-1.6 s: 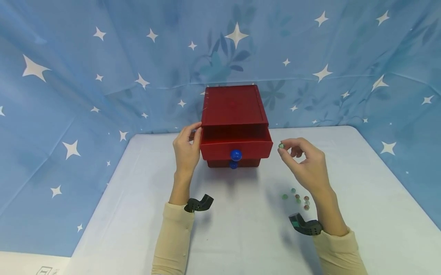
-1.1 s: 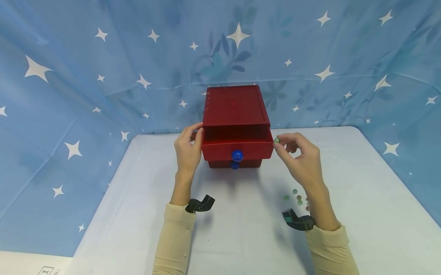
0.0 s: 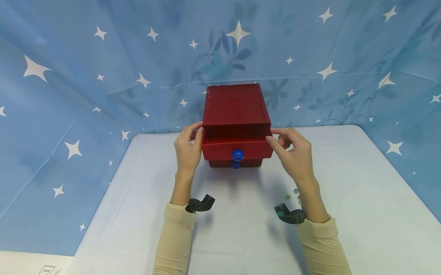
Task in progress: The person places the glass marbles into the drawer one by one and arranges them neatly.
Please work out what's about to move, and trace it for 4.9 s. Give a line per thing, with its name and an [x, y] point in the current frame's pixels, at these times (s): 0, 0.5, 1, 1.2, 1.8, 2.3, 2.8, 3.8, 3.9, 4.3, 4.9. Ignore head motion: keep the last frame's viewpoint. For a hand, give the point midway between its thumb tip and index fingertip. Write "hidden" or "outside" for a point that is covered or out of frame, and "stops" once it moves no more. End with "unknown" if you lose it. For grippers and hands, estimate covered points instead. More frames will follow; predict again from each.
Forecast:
right hand: [274, 135] [274, 135] [277, 135] [279, 135] [284, 136] [287, 137] [290, 137] [287, 147] [288, 147] [287, 153] [291, 160]

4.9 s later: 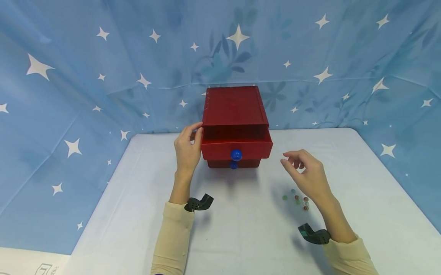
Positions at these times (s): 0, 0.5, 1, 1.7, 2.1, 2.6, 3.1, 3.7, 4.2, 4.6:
right hand: [288, 160] [291, 162] [291, 166] [289, 178] [288, 182] [288, 185] [292, 186] [297, 188] [297, 191] [297, 191]

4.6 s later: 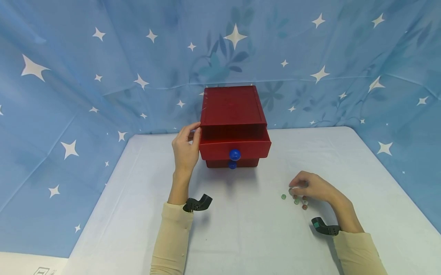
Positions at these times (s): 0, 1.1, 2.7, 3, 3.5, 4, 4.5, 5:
pale blue-green glass marble: [291, 191] [292, 189] [293, 182] stops
right hand: [295, 190] [296, 188] [297, 184] stops

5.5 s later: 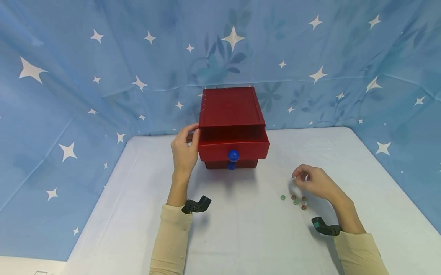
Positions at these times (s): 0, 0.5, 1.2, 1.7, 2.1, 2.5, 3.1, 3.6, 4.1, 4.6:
pale blue-green glass marble: [294, 179] [296, 176] [296, 172] [296, 170] [296, 167] stops
right hand: [299, 180] [300, 177] [300, 173] [300, 171] stops

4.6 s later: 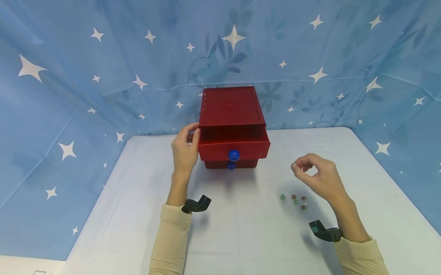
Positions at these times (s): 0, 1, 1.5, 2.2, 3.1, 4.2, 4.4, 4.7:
pale blue-green glass marble: [294, 166] [292, 166] [292, 165] [291, 155] [273, 142] [267, 135] hidden hidden
right hand: [300, 169] [298, 169] [299, 168] [297, 157] [278, 144] [271, 137] stops

